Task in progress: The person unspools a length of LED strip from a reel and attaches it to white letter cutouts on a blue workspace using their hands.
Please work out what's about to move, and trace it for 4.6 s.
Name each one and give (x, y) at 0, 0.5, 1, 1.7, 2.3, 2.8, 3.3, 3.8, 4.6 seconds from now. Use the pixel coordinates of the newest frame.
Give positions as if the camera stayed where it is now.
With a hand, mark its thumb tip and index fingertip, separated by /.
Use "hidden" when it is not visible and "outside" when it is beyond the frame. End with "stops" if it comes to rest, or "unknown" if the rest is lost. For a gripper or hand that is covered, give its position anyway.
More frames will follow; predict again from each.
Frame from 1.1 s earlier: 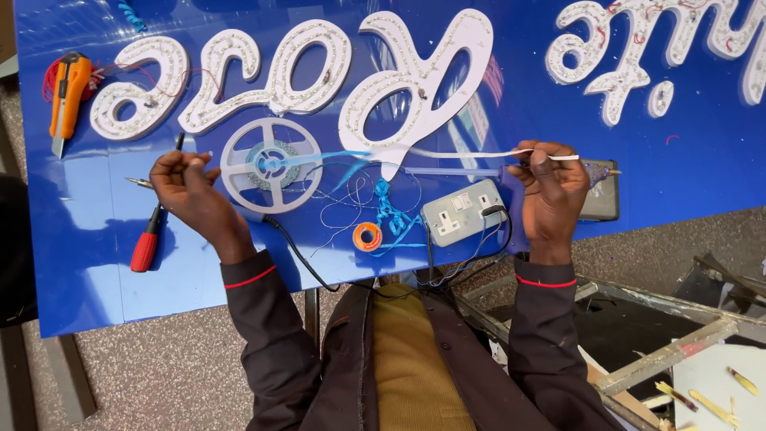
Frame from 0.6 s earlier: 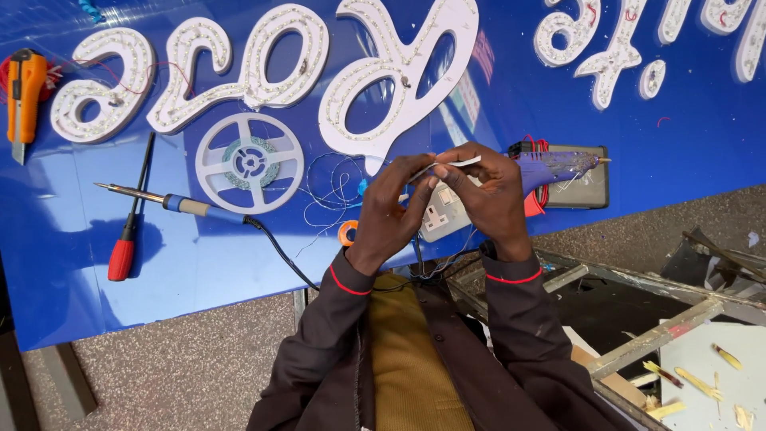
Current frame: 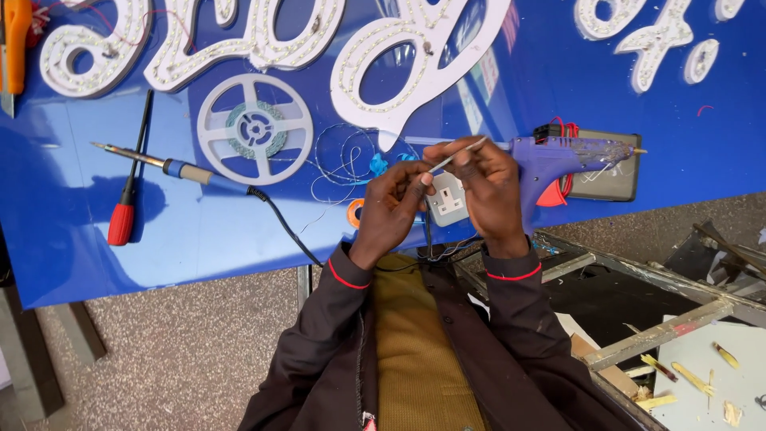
white LED strip: (452, 157) (543, 179) (519, 145) (355, 112) (357, 106) (357, 108) (367, 115) stops
blue backing tape strip: hidden (421, 196) (435, 156) (435, 156) (435, 156) (435, 156) (435, 156) hidden hidden
left hand: (422, 176)/(433, 171) (423, 202)/(424, 186) (355, 136)/(357, 109) (346, 129)/(344, 127) (337, 119)/(341, 93) (343, 122)/(341, 93) (340, 129)/(347, 98) (340, 142)/(352, 105) (342, 144)/(360, 112)
right hand: (462, 149)/(448, 145) (646, 111)/(639, 102) (562, 89)/(564, 64) (354, 106)/(354, 99) (349, 106)/(358, 100) (355, 113)/(359, 105) (377, 115)/(373, 111) (375, 114)/(373, 111) (391, 116)/(385, 112)

